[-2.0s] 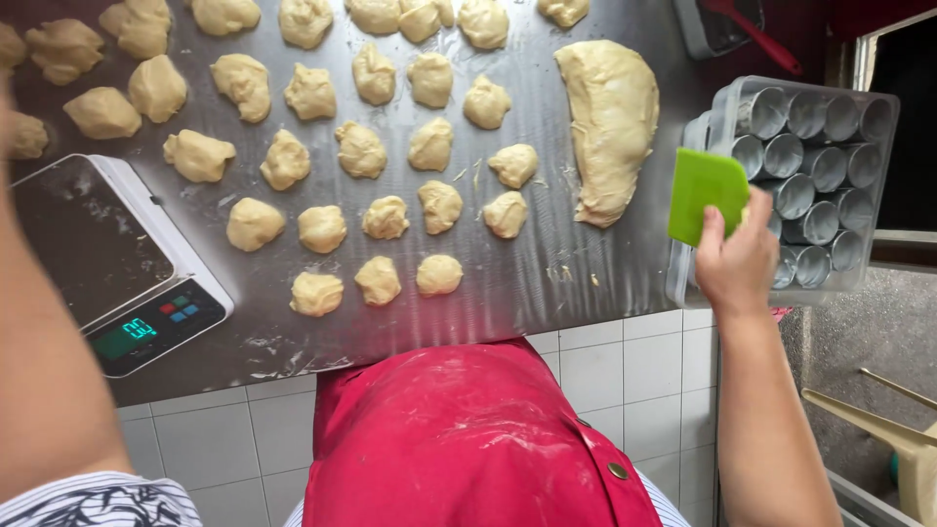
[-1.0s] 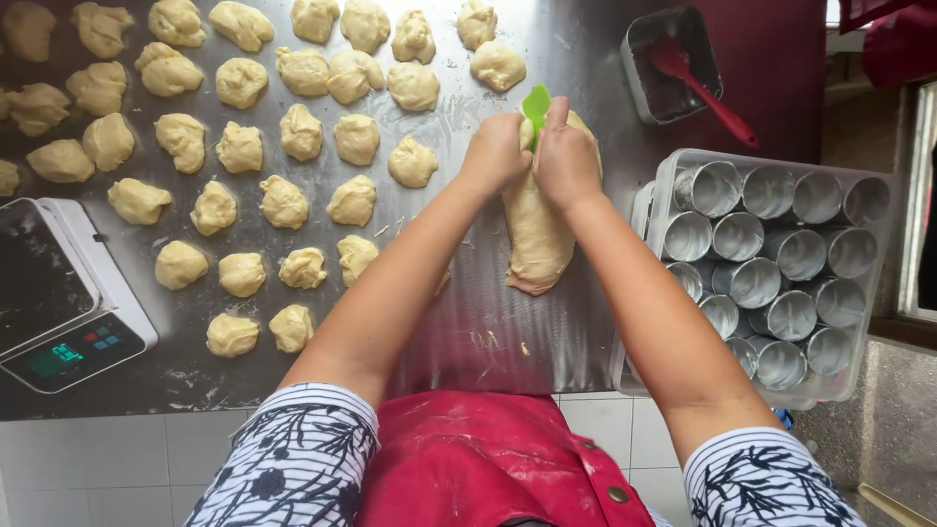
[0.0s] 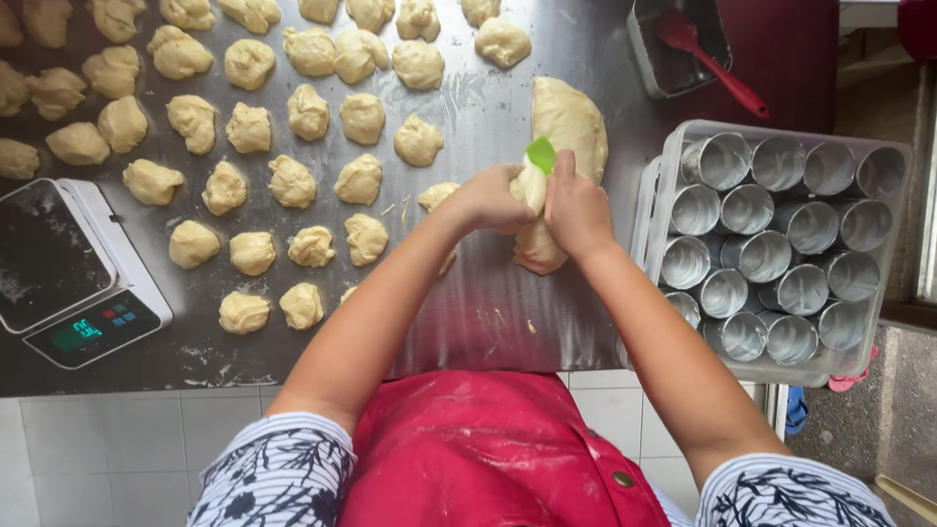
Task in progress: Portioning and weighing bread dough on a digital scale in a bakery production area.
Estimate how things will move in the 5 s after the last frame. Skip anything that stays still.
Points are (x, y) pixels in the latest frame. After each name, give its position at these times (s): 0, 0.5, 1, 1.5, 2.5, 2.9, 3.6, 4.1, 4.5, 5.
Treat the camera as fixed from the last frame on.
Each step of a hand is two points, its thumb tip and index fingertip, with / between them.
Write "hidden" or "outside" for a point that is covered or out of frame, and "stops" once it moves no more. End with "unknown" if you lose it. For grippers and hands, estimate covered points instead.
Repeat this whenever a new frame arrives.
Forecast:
green plastic dough scraper: (542, 155) (582, 178) (541, 222) (633, 253) (589, 318) (587, 318) (549, 310) (520, 304) (484, 343) (536, 314)
large slab of dough: (565, 161) (549, 172) (570, 198) stops
long strip of dough: (527, 190) (510, 300) (475, 301) (553, 353) (556, 334) (540, 334) (519, 307) (562, 283) stops
left hand: (531, 216)/(522, 171) (478, 381)/(492, 313) (441, 383)/(456, 324) (502, 388)/(567, 323) (482, 369)/(492, 324) (467, 374)/(463, 318) (451, 368)/(451, 342) (454, 369)/(453, 345) (455, 360)/(458, 336) (452, 361)/(459, 329)
right hand: (548, 180)/(561, 164) (583, 188)/(596, 165) (550, 231)/(557, 215) (637, 263)/(654, 248) (605, 321)/(618, 301) (587, 330)/(603, 312) (551, 321)/(567, 303) (527, 315)/(539, 302) (488, 357)/(499, 342) (537, 321)/(551, 308)

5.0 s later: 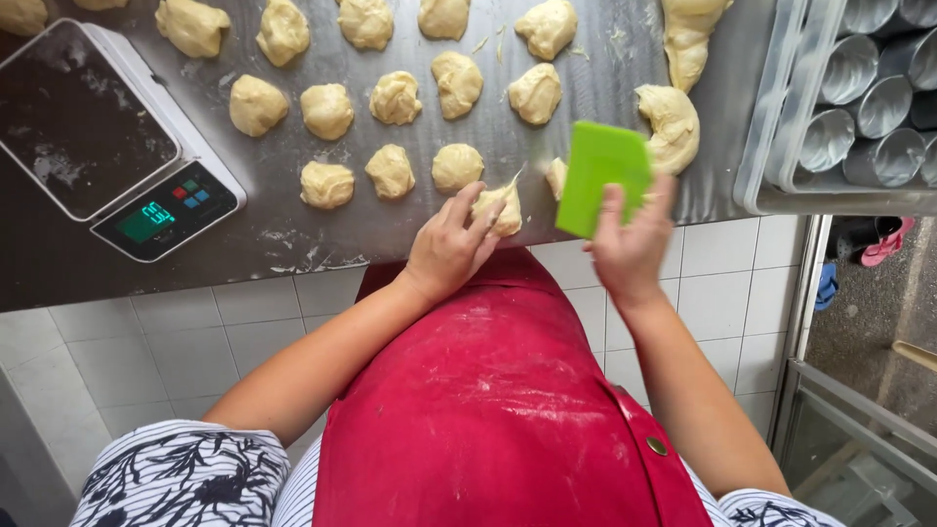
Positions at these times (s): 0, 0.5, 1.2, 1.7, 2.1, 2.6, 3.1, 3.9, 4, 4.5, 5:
green plastic dough scraper: (603, 179) (530, 214) (567, 180) (601, 142) (648, 169) (655, 173) (655, 203) (660, 238) (666, 244) (663, 213) (683, 198)
small oblong dough piece: (501, 211) (504, 216) (440, 210) (19, 107) (71, 137) outside (270, 31) outside outside outside outside
left hand: (494, 240)/(504, 203) (499, 229)/(499, 210) (440, 227)/(443, 185) (61, 125)/outside (128, 177)/(50, 103) (159, 118)/(113, 79) (124, 100)/(32, 60) outside outside (550, 159)/(548, 95) (529, 207)/(529, 177)
right hand: (605, 188)/(622, 171) (542, 224)/(553, 205) (578, 184)/(593, 162) (618, 143)/(633, 114) (658, 169)/(678, 161) (668, 178)/(688, 166) (669, 195)/(684, 189) (672, 236)/(684, 226) (676, 243)/(687, 234) (673, 212)/(684, 201) (689, 199)/(705, 186)

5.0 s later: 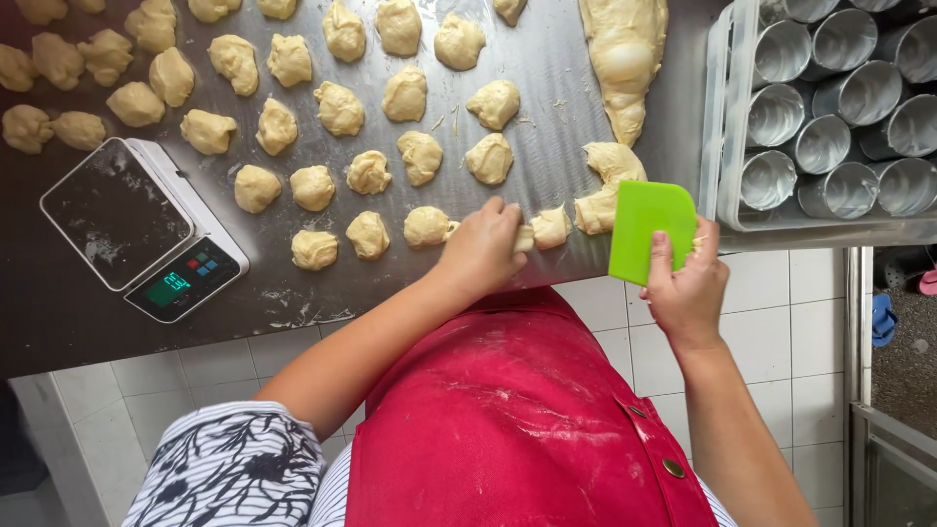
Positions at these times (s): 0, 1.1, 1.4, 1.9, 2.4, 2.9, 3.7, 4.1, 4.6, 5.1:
green plastic dough scraper: (651, 233) (640, 220) (637, 224) (645, 225) (647, 211) (625, 198) (620, 198) (626, 201) (635, 204) (635, 199)
small lumpy dough piece: (521, 237) (164, 233) (160, 227) (160, 227) (160, 227) (160, 227) (160, 227) (151, 226) (137, 226) (70, 258)
thin scrap of dough: (474, 233) (474, 233) (474, 233) (371, 214) (238, 190) (140, 222) hidden hidden hidden hidden
left hand: (516, 251)/(513, 225) (204, 255)/(122, 215) (442, 219)/(438, 202) (516, 235)/(513, 235) (245, 203)/(232, 173) (131, 225)/(124, 212) (91, 236)/(50, 208) (189, 220)/(181, 207) (110, 191)/(103, 190) outside
right hand: (655, 233)/(672, 220) (643, 216)/(664, 210) (645, 222)/(665, 217) (654, 223)/(672, 211) (655, 214)/(672, 204) (632, 204)/(653, 193) (624, 196)/(649, 188) (635, 204)/(656, 196) (643, 205)/(664, 199) (644, 204)/(665, 195)

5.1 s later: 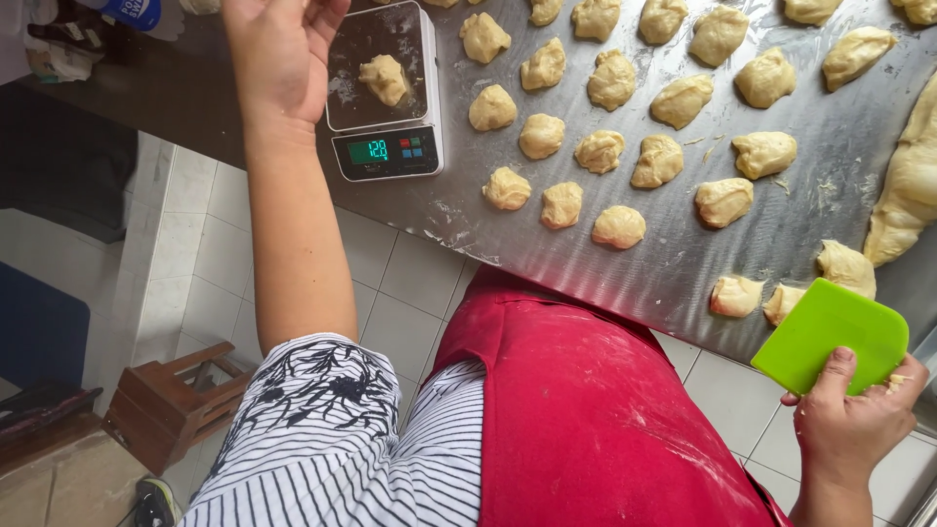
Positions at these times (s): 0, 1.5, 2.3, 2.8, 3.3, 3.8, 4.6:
green plastic dough scraper: (832, 340) (883, 370) (835, 315) (833, 311) (824, 299) (832, 308) (839, 312)
left hand: outside (607, 140)/(632, 132) (364, 55)/(358, 54) (364, 65)/(350, 53) (357, 91)/(350, 83) (361, 74)/(388, 35) outside
right hand: (842, 350)/(867, 355) (896, 371)/(889, 367) (846, 324)/(867, 325) (844, 318)/(868, 322) (833, 307)/(860, 309) (842, 315)/(865, 317) (852, 316)/(864, 313)

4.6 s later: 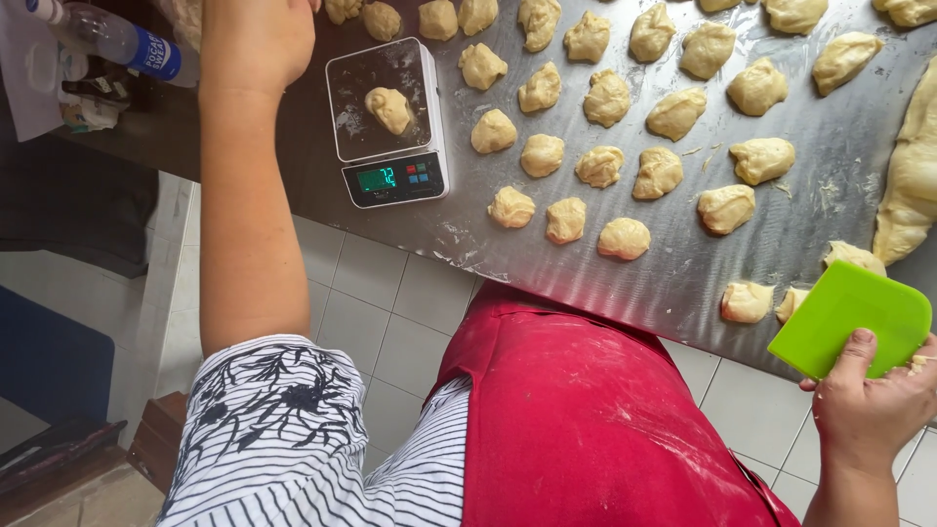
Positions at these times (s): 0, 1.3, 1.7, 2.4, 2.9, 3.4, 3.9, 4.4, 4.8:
green plastic dough scraper: (851, 324) (925, 431) outside (883, 345) (886, 416) (902, 418) (806, 370) (770, 315) outside
long strip of dough: (849, 262) (849, 262) (849, 262) (849, 262) (849, 262) (849, 262) (781, 328) (780, 311) (840, 297)
small lumpy dough piece: (389, 110) (389, 110) (389, 110) (369, 89) (849, 154) (837, 157) stops
left hand: outside/(299, 3) (814, 301)/(864, 278) (826, 294)/(846, 271) (368, 82)/(369, 67) (836, 166)/(850, 148) (770, 219)/(829, 157) (725, 379)/(750, 318) (734, 341)/(738, 330) (695, 252)/(715, 188)
right hand: (864, 328)/(876, 323) outside outside (901, 347)/(921, 350) (905, 422)/(918, 428) (920, 424)/outside (812, 383)/(837, 374) (791, 342)/(806, 334) outside

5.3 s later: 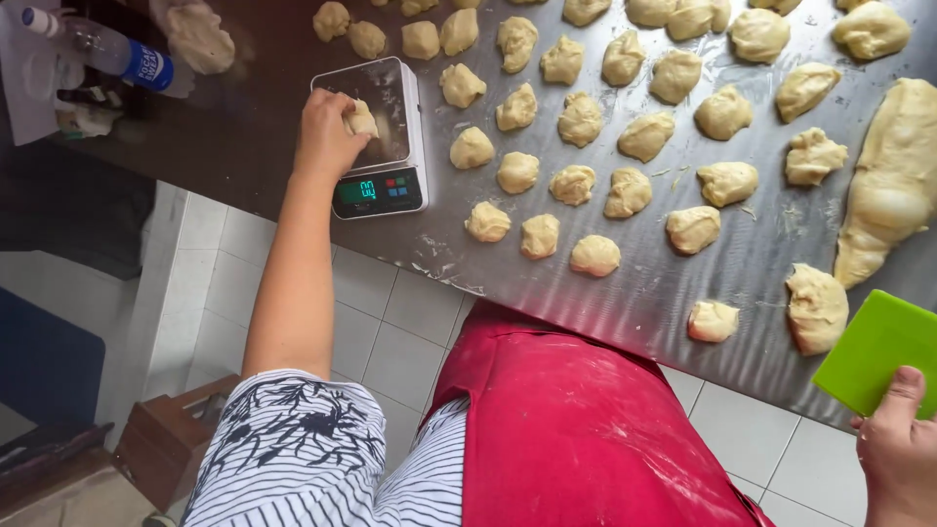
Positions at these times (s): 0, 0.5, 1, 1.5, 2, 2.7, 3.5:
green plastic dough scraper: (883, 356) (889, 358) (890, 363) (748, 340) (751, 322) (842, 338) (875, 365)
left hand: (370, 140)/(357, 109) (325, 111)/(276, 92) (699, 301)/(705, 293) (694, 326)/(697, 301) (696, 331)/(696, 293) (628, 216)/(624, 181) (303, 105)/(288, 64)
right hand: (901, 378)/(872, 374) (919, 381)/(884, 381) (914, 379)/(878, 379) (762, 348)/(783, 337) (763, 329)/(780, 323) (860, 345)/(880, 340) (916, 374)/(877, 371)

